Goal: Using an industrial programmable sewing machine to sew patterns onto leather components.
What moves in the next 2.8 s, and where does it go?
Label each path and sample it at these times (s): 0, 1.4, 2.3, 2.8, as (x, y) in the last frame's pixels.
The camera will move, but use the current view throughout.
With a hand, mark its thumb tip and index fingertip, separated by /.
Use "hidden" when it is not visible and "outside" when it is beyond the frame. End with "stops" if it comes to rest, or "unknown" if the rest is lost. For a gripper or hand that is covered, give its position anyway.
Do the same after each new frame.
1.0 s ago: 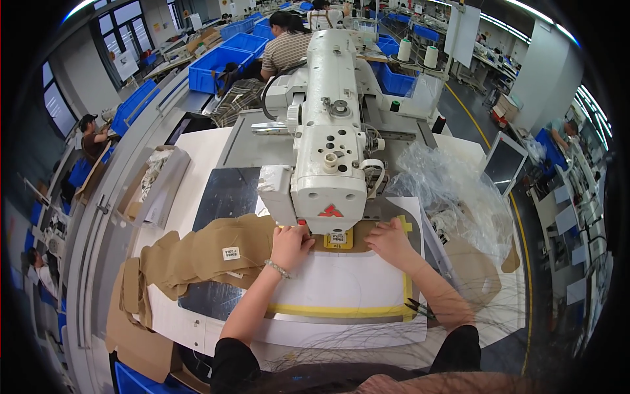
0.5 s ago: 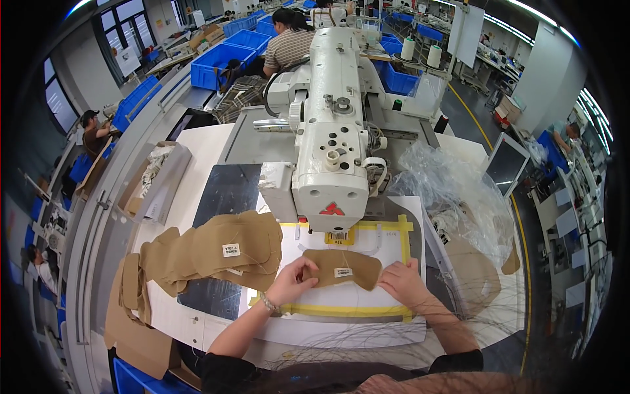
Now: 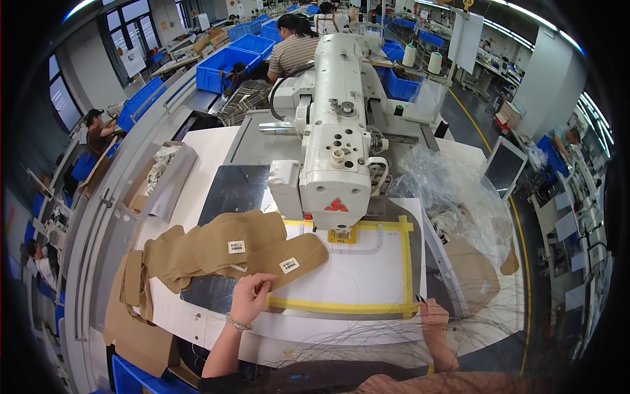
tan leather piece with white label: (288, 261) (252, 255) (284, 296) (317, 305)
black thread snips: (420, 300) (370, 271) (384, 279) (384, 279)
left hand: (268, 284)/(273, 279) (247, 246)/(242, 247) (273, 264)/(273, 270) (309, 292)/(308, 289)
right hand: (414, 305)/(421, 304) (368, 277)/(370, 260) (309, 293)/(314, 289) (330, 290)/(334, 293)

